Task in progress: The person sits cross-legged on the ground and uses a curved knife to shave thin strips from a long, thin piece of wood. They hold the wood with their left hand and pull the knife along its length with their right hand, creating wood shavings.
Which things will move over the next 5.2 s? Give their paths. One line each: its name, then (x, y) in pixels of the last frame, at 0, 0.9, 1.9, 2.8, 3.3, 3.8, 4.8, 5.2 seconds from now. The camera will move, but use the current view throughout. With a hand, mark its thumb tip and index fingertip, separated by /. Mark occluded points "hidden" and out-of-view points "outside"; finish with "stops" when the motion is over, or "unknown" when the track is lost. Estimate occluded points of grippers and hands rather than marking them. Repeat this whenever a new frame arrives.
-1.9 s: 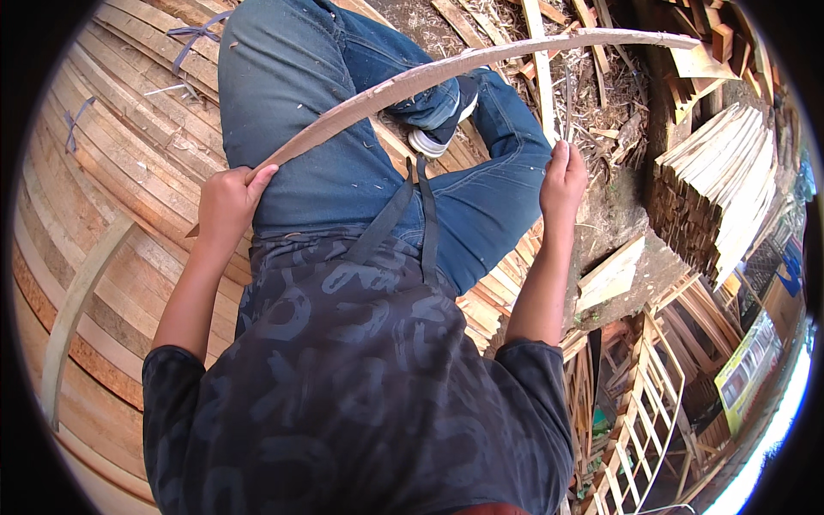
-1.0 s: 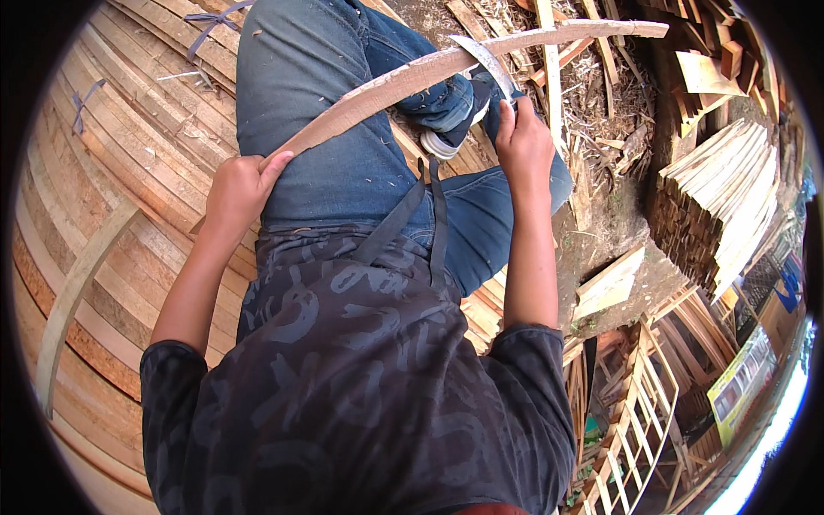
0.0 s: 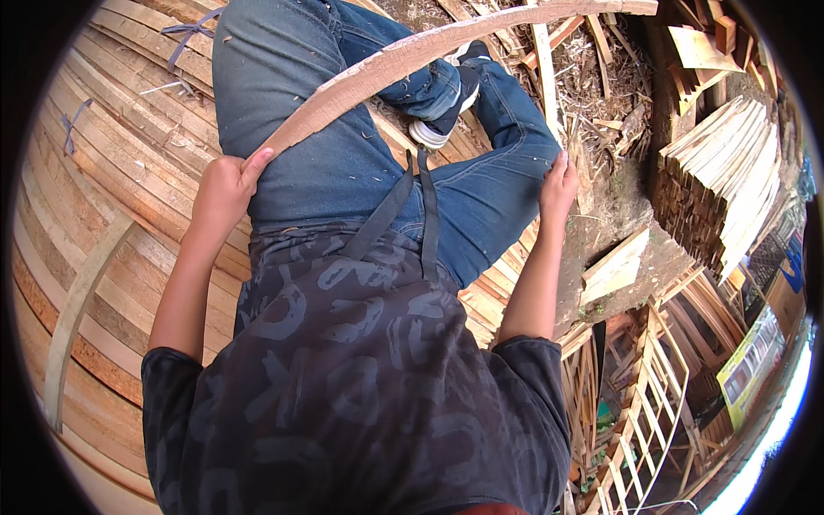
long thin wooden strip: (393, 62) (390, 59) (391, 64) (400, 73) (391, 75) (394, 71) (429, 62) (418, 74)
curved knife: (564, 136) (482, 42) (483, 59) (517, 63) (494, 58) (501, 54) (479, 51) (546, 60)
right hand: (560, 154)/(550, 166) (491, 66)/(511, 80) (494, 99)/(505, 86) (522, 93)/(535, 110) (501, 85)/(522, 102) (509, 77)/(529, 90) (493, 79)/(513, 88) (552, 82)/(567, 93)

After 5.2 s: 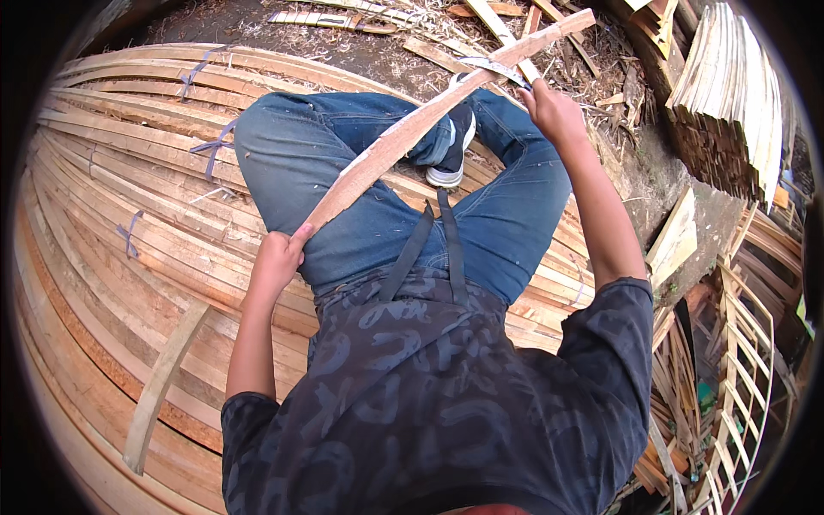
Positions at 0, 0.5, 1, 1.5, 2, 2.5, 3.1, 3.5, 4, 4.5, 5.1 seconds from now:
curved knife: (507, 72) (463, 93) (485, 95) (495, 93) (486, 98) (534, 53) (451, 105) (482, 97) (454, 115) (485, 103) (494, 101)
right hand: (520, 90)/(539, 93) (478, 115)/(501, 121) (499, 112)/(520, 115) (509, 109)/(530, 115) (497, 118)/(521, 127) (544, 77)/(565, 87) (470, 131)/(486, 128) (498, 118)/(519, 125) (472, 139)/(497, 146) (498, 128)/(519, 138) (508, 132)/(522, 133)

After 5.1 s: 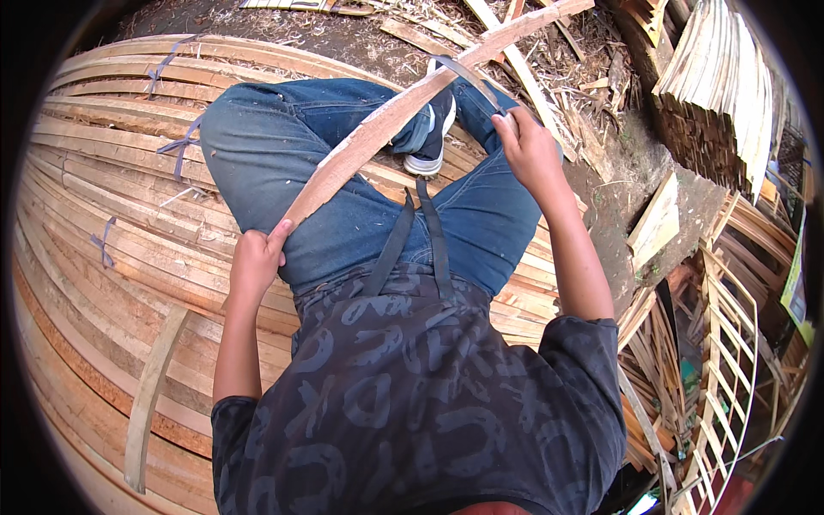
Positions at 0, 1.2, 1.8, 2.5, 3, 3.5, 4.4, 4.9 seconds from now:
long thin wooden strip: (390, 120) (386, 128) (390, 126) (363, 134) (350, 146) (348, 166) (359, 155) (361, 148)
curved knife: (480, 86) (430, 101) (485, 80) (437, 108) (415, 116) (413, 136) (502, 81) (410, 119)
left hand: (290, 219)/(275, 261) (291, 222)/(274, 263) (290, 224)/(274, 263) (275, 257)/(269, 276) (258, 281)/(249, 299) (265, 279)/(254, 298) (278, 263)/(264, 282) (270, 260)/(259, 277)
right hand: (494, 120)/(509, 120) (445, 129)/(473, 139) (479, 110)/(494, 123) (453, 141)/(472, 153) (431, 150)/(461, 163) (426, 162)/(459, 172) (505, 105)/(532, 124) (425, 150)/(446, 146)

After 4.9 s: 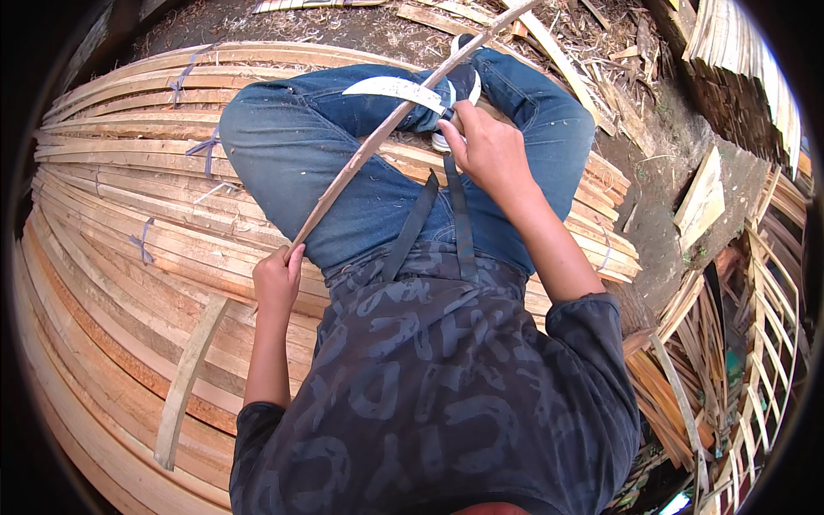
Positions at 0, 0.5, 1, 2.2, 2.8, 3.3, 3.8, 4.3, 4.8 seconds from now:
long thin wooden strip: (384, 130) (386, 121) (391, 119) (417, 129) (423, 128) (426, 133) (421, 129) stops
curved knife: (422, 95) (454, 72) (508, 55) (468, 115) (559, 67) (464, 118) (538, 82) (560, 88) (453, 121)
left hand: (300, 245)/(292, 262) (299, 239)/(288, 255) (300, 238)/(289, 254) (315, 237)/(295, 256) (323, 232)/(299, 253) (323, 234)/(297, 253) (326, 227)/(299, 253) (321, 229)/(295, 254) (317, 228)/(291, 255)
right hand: (441, 124)/(463, 119) (474, 94)/(496, 92) (522, 79)/(542, 88) (483, 142)/(510, 144) (566, 100)/(586, 115) (484, 148)/(513, 156) (556, 110)/(580, 127) (558, 119)/(558, 144) (465, 153)/(486, 156)

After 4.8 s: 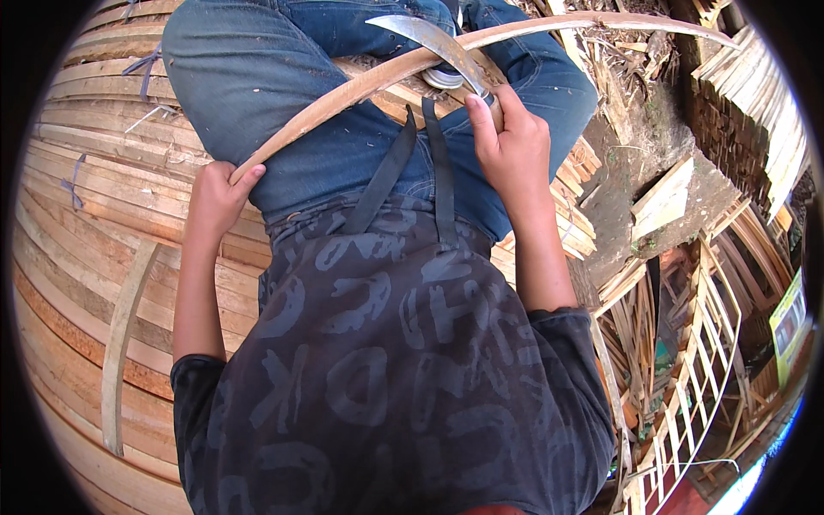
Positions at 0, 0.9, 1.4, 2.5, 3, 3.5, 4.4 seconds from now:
long thin wooden strip: (402, 66) (396, 51) (391, 52) (414, 56) (422, 56) (426, 49) (453, 17)
curved knife: (458, 58) (633, 62) (453, 37) (594, 44) (570, 49) (575, 46) (397, 83)
left hand: (261, 163)/(228, 195) (256, 155)/(227, 192) (252, 156)/(222, 193) (264, 146)/(228, 186) (272, 148)/(231, 186) (269, 143)/(230, 184) (257, 141)/(227, 182)
right hand: (465, 98)/(486, 107) (629, 93)/(626, 116) (460, 77)/(488, 95) (595, 71)/(606, 98) (575, 79)/(590, 102) (574, 78)/(588, 97) (410, 125)/(434, 120)

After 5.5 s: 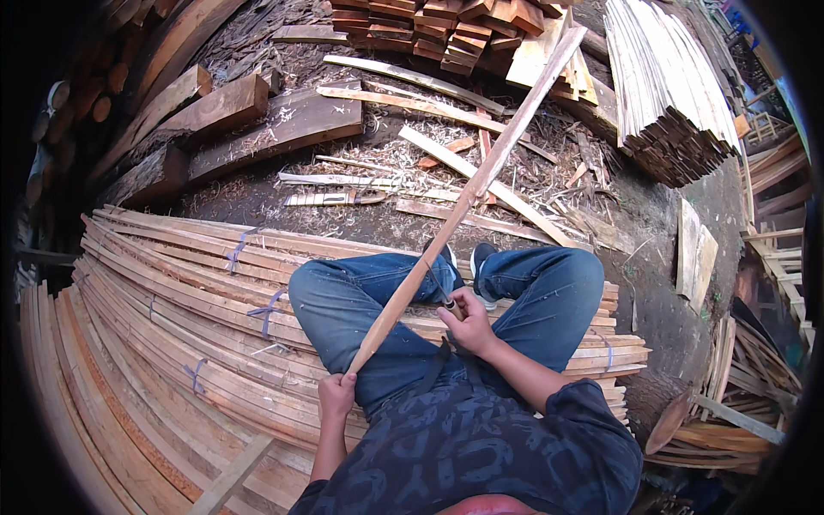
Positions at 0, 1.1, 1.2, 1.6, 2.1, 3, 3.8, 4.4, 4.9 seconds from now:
long thin wooden strip: (444, 234) (450, 259) (450, 261) (438, 265) (438, 276) (432, 278) (420, 276) (421, 268) (416, 269)
curved knife: (440, 288) (438, 282) (435, 285) (407, 347) (453, 277) (461, 259) (485, 238) (462, 266) (484, 196)
right hand: (437, 311)/(445, 304) (460, 295)/(457, 281) (457, 299)/(453, 285) (431, 351)/(428, 335) (472, 294)/(473, 286) (478, 282)/(481, 273) (505, 249)/(512, 242) (486, 284)/(490, 277) (498, 225)/(505, 220)

